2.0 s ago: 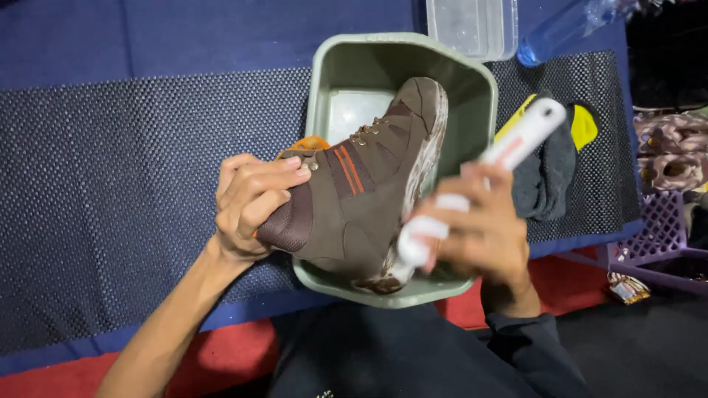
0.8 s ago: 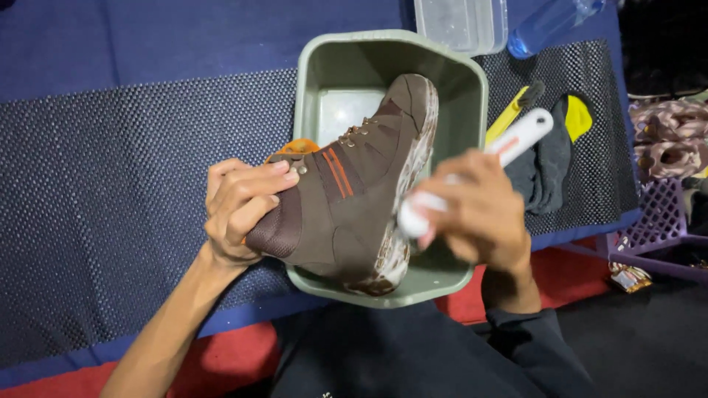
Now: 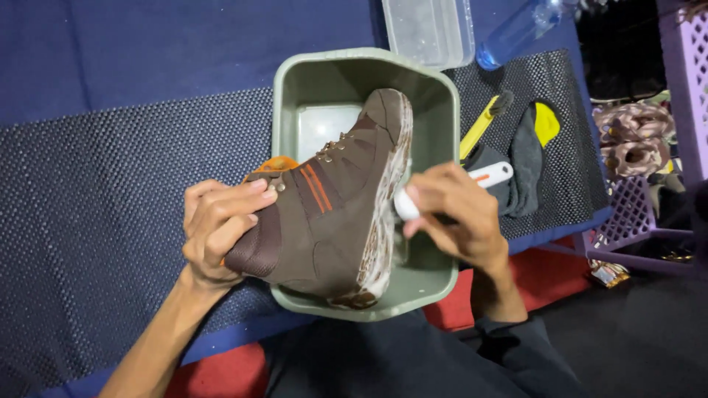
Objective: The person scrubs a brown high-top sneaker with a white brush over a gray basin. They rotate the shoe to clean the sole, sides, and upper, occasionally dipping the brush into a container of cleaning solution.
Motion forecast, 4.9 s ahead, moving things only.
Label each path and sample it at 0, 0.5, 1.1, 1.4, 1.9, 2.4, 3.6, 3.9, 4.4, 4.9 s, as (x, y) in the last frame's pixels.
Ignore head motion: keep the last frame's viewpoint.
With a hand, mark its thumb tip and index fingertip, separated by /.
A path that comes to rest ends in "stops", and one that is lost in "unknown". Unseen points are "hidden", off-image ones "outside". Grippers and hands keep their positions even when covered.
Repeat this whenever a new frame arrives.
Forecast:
brown high-top sneaker: (331, 208) (331, 209) (330, 206) (331, 207) (331, 207) (332, 207) (331, 208) (334, 206) (377, 205) (459, 198)
white scrub brush: (451, 189) (467, 176) (474, 182) (485, 166) (482, 158) (477, 157) (446, 195) (449, 205) (512, 222) (568, 230)
left hand: (261, 234)/(256, 222) (260, 239)/(255, 224) (261, 238)/(254, 220) (263, 243)/(254, 222) (261, 243)/(253, 222) (262, 241)/(255, 222) (258, 231)/(255, 219) (261, 226)/(260, 217) (302, 211)/(319, 213) (423, 213)/(436, 208)
right hand: (408, 216)/(408, 200) (416, 193)/(416, 183) (423, 193)/(419, 195) (427, 168)/(427, 164) (428, 160)/(432, 153) (422, 164)/(423, 161) (406, 248)/(396, 242) (422, 263)/(406, 263) (498, 288)/(471, 263) (527, 252)/(534, 261)

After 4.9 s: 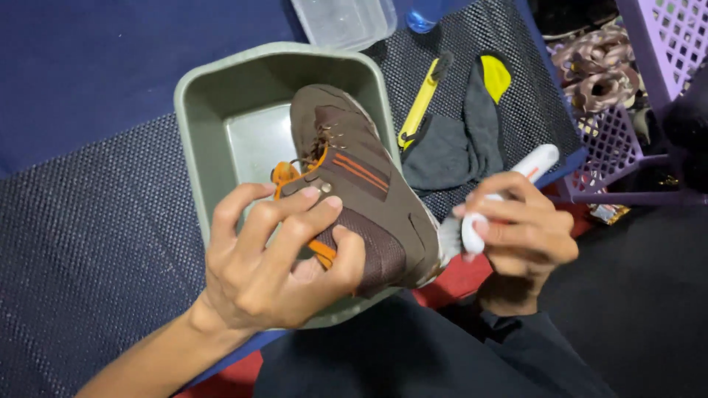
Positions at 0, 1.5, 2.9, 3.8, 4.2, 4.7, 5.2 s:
brown high-top sneaker: (360, 197) (315, 215) (416, 194) (411, 149) (412, 152) (412, 156) (405, 160)
white scrub brush: (501, 197) (440, 199) (519, 187) (547, 159) (534, 170) (527, 151) (516, 162)
left hand: (326, 221)/(335, 215) (314, 275)/(341, 278) (363, 170)/(390, 151) (430, 127)/(452, 62) (422, 123)/(449, 71) (415, 129)/(443, 80) (414, 129)/(441, 80)
right hand: (463, 229)/(475, 234) (415, 256)/(401, 251) (495, 191)/(499, 185) (506, 190)/(491, 201) (479, 179)/(497, 207) (485, 194)/(502, 170) (473, 193)/(494, 180)

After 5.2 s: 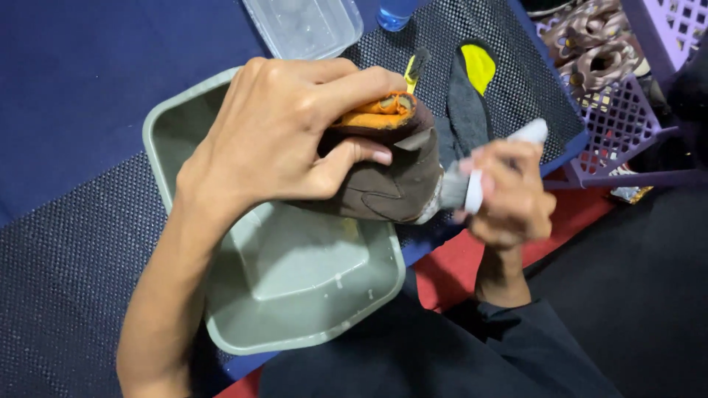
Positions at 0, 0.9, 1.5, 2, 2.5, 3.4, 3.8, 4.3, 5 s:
brown high-top sneaker: (371, 177) (383, 188) (345, 184) (318, 219) (331, 218) (315, 231) (333, 230) stops
white scrub brush: (500, 164) (501, 169) (485, 169) (469, 197) (476, 213) (472, 205) (457, 221) (439, 187) (410, 175)
left hand: (378, 144)/(399, 92) (380, 169)/(390, 104) (381, 244)/(373, 196) (332, 283)/(330, 261) (327, 330)/(335, 290) (293, 317)/(325, 309) (302, 275)/(331, 265) (285, 262)/(330, 260) (283, 261)/(330, 261)
right hand: (458, 198)/(480, 184) (457, 207)/(477, 182) (452, 209)/(467, 182) (432, 215)/(434, 216) (478, 283)/(467, 255) (464, 251)/(464, 247) (433, 228)/(434, 239) (424, 252)/(423, 234) (400, 240)/(373, 218)

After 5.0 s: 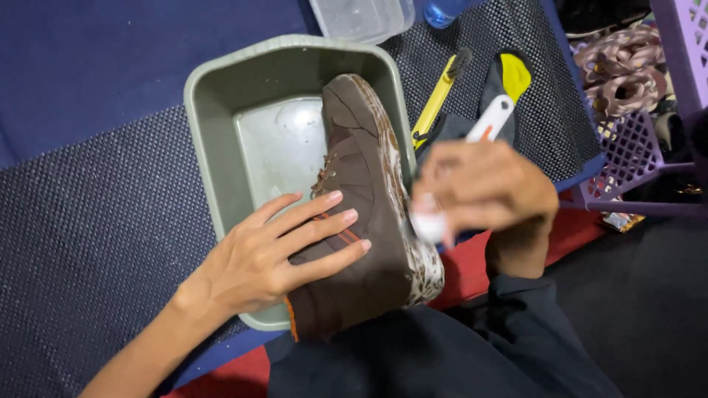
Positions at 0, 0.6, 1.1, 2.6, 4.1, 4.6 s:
white scrub brush: (461, 169) (452, 175) (447, 162) (461, 128) (465, 119) (465, 112)
right hand: (439, 232)/(417, 207) (453, 242)/(436, 242) (450, 238)/(433, 218) (412, 186)/(408, 152) (403, 168)/(406, 143) (399, 159)/(398, 130)

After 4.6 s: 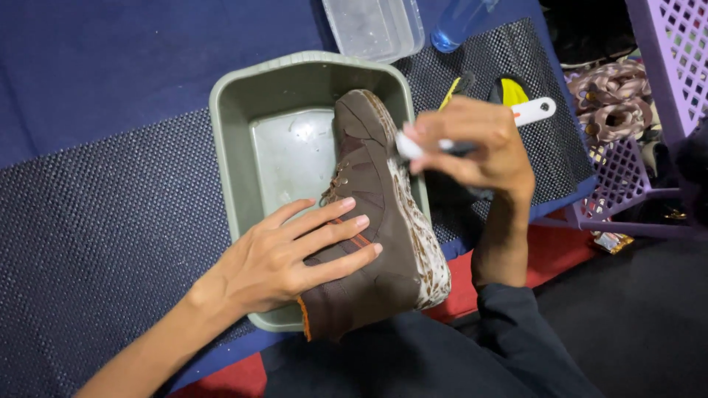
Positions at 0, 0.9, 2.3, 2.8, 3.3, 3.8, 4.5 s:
brown high-top sneaker: (374, 221) (376, 221) (379, 218) (379, 219) (379, 219) (381, 223) (404, 217)
white scrub brush: (473, 127) (466, 164) (472, 170) (476, 170) (486, 187) (490, 198) (532, 206)
left hand: (333, 244)/(375, 249) (331, 244)/(375, 249) (334, 242)/(378, 247) (337, 240)/(377, 246) (335, 238)/(378, 247) (338, 247)/(380, 249) (356, 241)/(412, 235)
right hand: (410, 169)/(409, 143) (429, 222)/(422, 202) (455, 229)/(431, 219) (451, 237)/(432, 217) (467, 254)/(456, 261) (463, 256)/(450, 268) (503, 272)/(479, 265)

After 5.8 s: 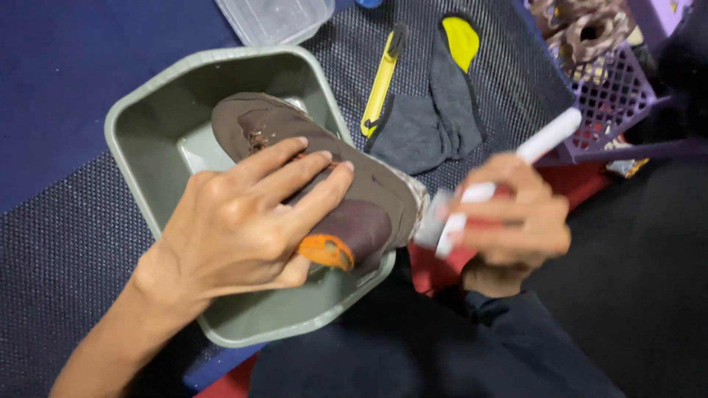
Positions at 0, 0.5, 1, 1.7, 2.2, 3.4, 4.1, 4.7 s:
brown high-top sneaker: (337, 188) (343, 177) (350, 175) (335, 149) (303, 124) (285, 127) stops
white scrub brush: (503, 179) (492, 148) (453, 139) (511, 125) (496, 106) (503, 57) (483, 97) (495, 110)
left hand: (324, 221)/(341, 172) (297, 207)/(336, 145) (298, 203)/(340, 142) (359, 133)/(316, 91) (308, 55)/outside (295, 54)/(255, 31) (299, 92)/(248, 9) (294, 74)/(248, 18)
right hand: (481, 169)/(472, 182) (452, 170)/(451, 174) (426, 171)/(435, 141) (453, 148)/(464, 150) (421, 132)/(449, 112) (407, 91)/(417, 85) (414, 137)/(406, 129) (399, 139)/(388, 135)

